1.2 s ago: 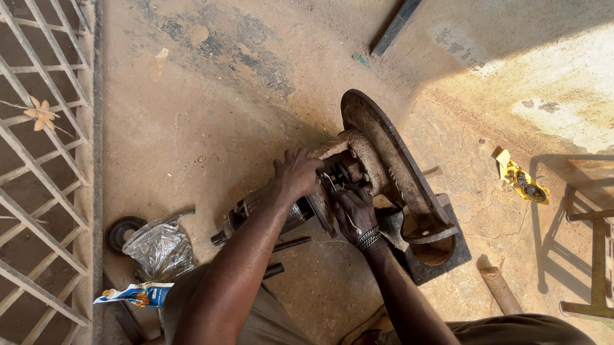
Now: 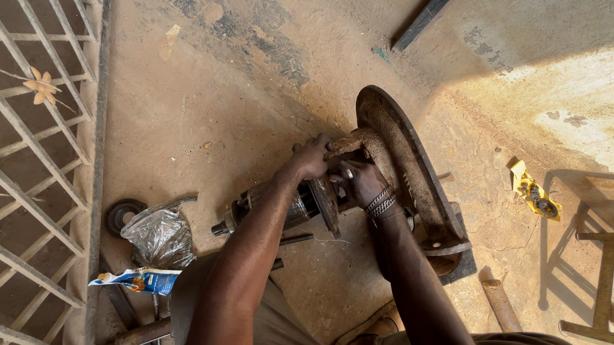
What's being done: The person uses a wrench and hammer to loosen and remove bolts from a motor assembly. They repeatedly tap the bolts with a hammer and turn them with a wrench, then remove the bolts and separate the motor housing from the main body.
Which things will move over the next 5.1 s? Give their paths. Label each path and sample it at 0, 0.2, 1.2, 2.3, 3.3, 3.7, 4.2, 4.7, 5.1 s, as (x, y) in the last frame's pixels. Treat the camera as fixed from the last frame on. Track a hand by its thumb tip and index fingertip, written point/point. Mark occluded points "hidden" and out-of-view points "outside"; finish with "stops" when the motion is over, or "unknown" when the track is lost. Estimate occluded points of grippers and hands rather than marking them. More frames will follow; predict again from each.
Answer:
small silver wrench: (347, 173) (334, 155) (349, 201) (359, 195) (350, 171) (342, 154) (332, 146) (345, 192) (352, 202)
left hand: (324, 170)/(330, 145) (329, 167)/(329, 140) (313, 155)/(306, 133) (312, 157)/(301, 131) (310, 157)/(301, 132) (310, 157)/(301, 133) (310, 156)/(306, 134) stops
right hand: (332, 176)/(338, 172) (329, 163)/(334, 162) (345, 195)/(342, 184) (345, 183)/(346, 183) (340, 173)/(339, 162) (328, 164)/(336, 158) (326, 158)/(332, 155) (343, 198)/(344, 194) (343, 200)/(344, 194)

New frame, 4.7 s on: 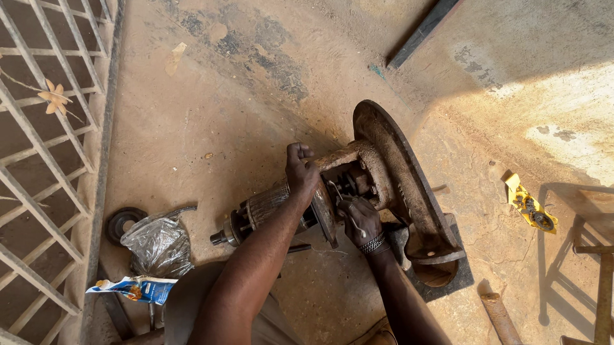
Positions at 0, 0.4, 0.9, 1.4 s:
small silver wrench: (342, 202) (349, 212) (347, 197) (373, 212)
right hand: (341, 208)/(341, 203) (340, 210)/(341, 204) (335, 194)/(340, 186) (355, 206)/(354, 208)

